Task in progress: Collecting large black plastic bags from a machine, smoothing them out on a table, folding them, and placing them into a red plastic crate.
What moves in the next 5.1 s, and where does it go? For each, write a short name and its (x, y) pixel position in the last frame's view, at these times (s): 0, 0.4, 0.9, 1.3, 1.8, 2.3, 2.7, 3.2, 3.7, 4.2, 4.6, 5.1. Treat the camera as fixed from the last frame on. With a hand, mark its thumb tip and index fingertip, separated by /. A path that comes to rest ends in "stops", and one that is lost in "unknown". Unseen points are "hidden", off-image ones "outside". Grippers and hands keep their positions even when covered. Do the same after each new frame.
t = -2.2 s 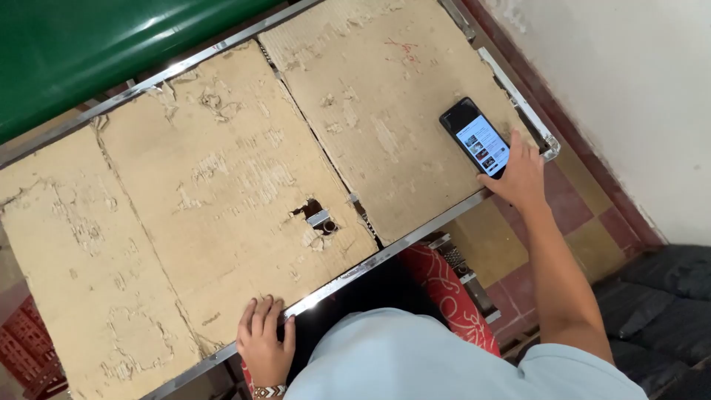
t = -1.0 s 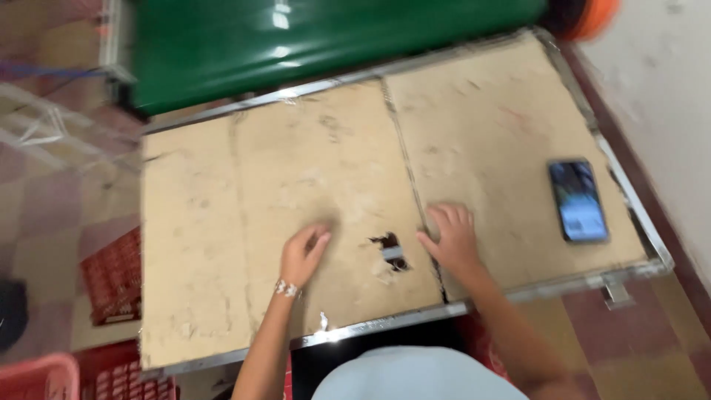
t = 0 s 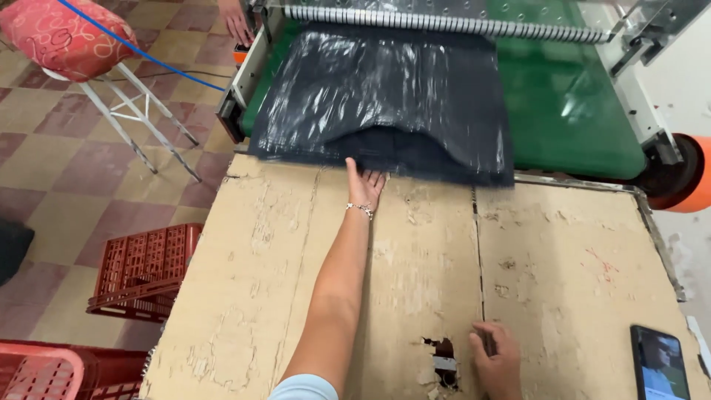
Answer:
stack of large black plastic bags: (383, 100) (382, 122) (369, 235) (389, 257) (364, 315) (343, 302) (327, 307) (311, 313) (257, 363) (267, 355) (288, 346) (359, 305)
left hand: (347, 160)/(366, 156) (352, 179)/(356, 188) (298, 395)/outside outside outside outside outside outside outside outside outside (297, 352)/(301, 329)
right hand: (474, 336)/(473, 328) (523, 266)/(510, 259) (541, 338)/(532, 319) (527, 379)/(552, 352) outside (351, 334)/(370, 335) (306, 383)/(313, 373) (275, 387)/(276, 384) outside (306, 359)/(328, 391) (389, 321)/(394, 336) (410, 328)/(409, 323)

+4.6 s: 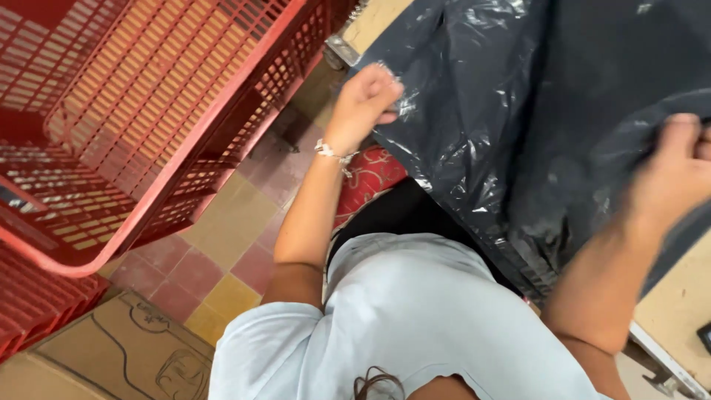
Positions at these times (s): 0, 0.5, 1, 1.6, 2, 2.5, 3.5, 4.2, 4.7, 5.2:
stack of large black plastic bags: (567, 72) (601, 93) (605, 78) (660, 67) outside outside outside (640, 130) (591, 145) (600, 120)
left hand: (401, 86)/(392, 88) (518, 94)/(551, 72) (494, 135)/(513, 106) (417, 87)/(389, 66) (420, 96)/(406, 76) (455, 79)/(441, 54) outside (663, 117)/(653, 103) (475, 93)/(468, 81) (368, 129)/(365, 135)
right hand: (686, 118)/(672, 136) (598, 151)/(601, 147) (638, 180)/(648, 184) outside (683, 22)/outside outside (686, 139)/(692, 105) (563, 219)/(625, 191) unknown

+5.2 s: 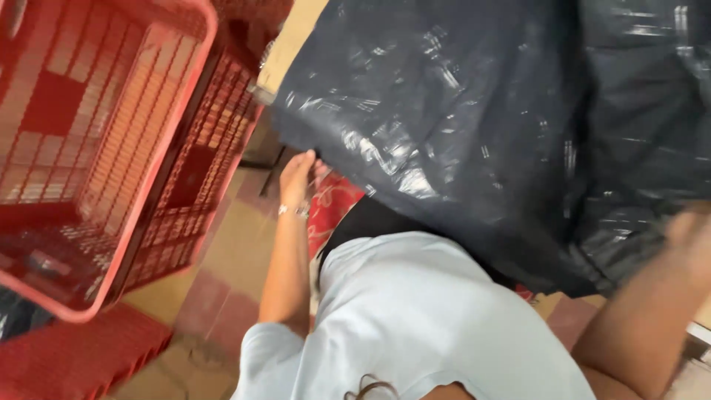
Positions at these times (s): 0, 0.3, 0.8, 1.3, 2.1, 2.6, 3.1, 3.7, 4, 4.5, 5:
stack of large black plastic bags: (511, 89) (527, 66) (478, 75) (494, 67) (610, 35) (561, 37) (587, 20) (561, 32) (617, 44) (602, 90) (561, 105)
single black plastic bag: hidden hidden hidden hidden (480, 8) outside outside outside hidden hidden hidden
left hand: (313, 152)/(313, 159) (332, 162)/(326, 176) (315, 170)/(319, 179) (321, 163)/(319, 168) (416, 90)/(413, 95) outside outside (673, 65)/(685, 29) outside (649, 94)/(568, 66) (541, 87)/(523, 75)
right hand: outside outside (662, 133)/(652, 143) (365, 167)/(366, 161) (500, 57)/(495, 47) (648, 69)/(674, 48) (698, 105)/outside (679, 231)/outside (697, 203)/outside (425, 170)/(420, 173) (386, 210)/(377, 213)

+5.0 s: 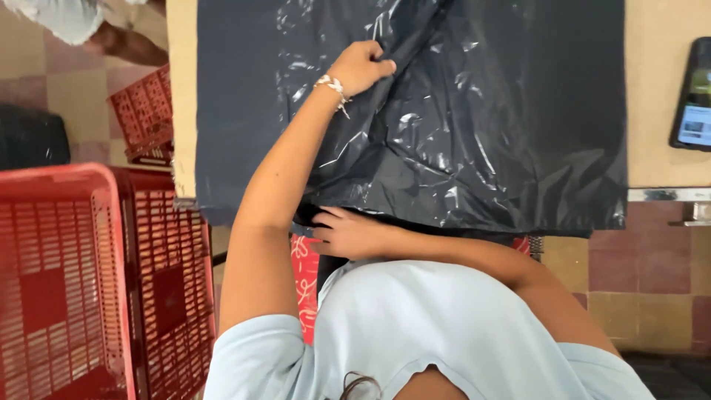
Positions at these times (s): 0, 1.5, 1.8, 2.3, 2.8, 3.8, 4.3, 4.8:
stack of large black plastic bags: (411, 72) (381, 26) outside (390, 16) (383, 26) outside outside outside
left hand: (393, 65)/(372, 66) (229, 127)/(215, 112) (225, 107)/(209, 122) (235, 129)/(226, 129) (254, 192)/(249, 186) outside outside outside
right hand: (326, 238)/(320, 245) (544, 127)/(579, 110) (528, 106)/(562, 100) (556, 126)/(571, 126) (557, 193)/(572, 196) outside outside outside

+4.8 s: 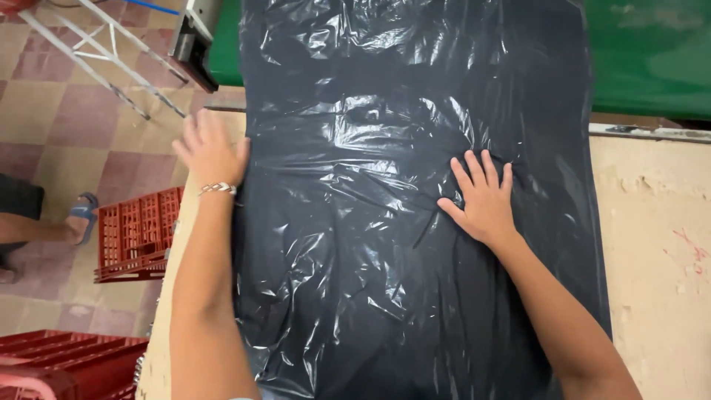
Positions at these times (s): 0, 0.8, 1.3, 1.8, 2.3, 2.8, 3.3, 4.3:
stack of large black plastic bags: (417, 178) (424, 164) (423, 152) (433, 168) (418, 181) (414, 182) (417, 178) (418, 206)
left hand: (251, 140)/(225, 112) (245, 75)/(250, 75) unknown
right hand: (440, 201)/(454, 162) (463, 144)/(485, 108) (456, 109)/(473, 81) (572, 70)/(593, 64) (550, 73)/(587, 68) (561, 64)/(572, 57) (568, 61)/(581, 55) (472, 284)/(493, 246)

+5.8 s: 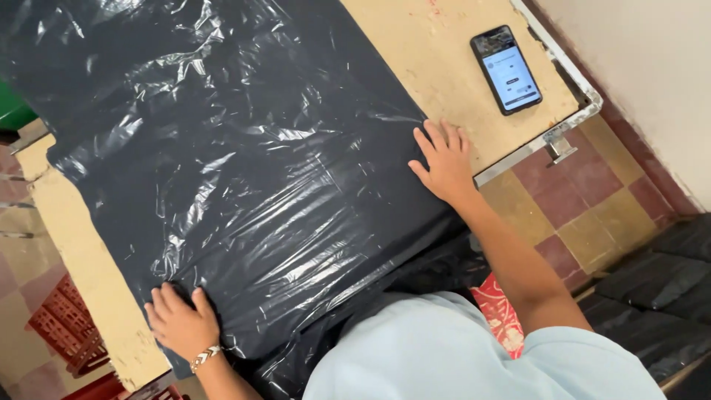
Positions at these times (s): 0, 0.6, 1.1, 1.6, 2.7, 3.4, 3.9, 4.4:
stack of large black plastic bags: (222, 144) (218, 135) (223, 138) (230, 140) (229, 141) (234, 140) (230, 146) (238, 158)
left hand: (193, 291)/(165, 287) (189, 316)/(186, 321) (192, 314)/(189, 321) (205, 335)/(200, 338) unknown
right hand: (411, 160)/(416, 131) (527, 58)/(526, 34) (520, 54)/(506, 40) (430, 166)/(431, 139) (398, 187)/(403, 149) (399, 186)/(404, 149) (405, 184)/(407, 148) (473, 209)/(482, 225)

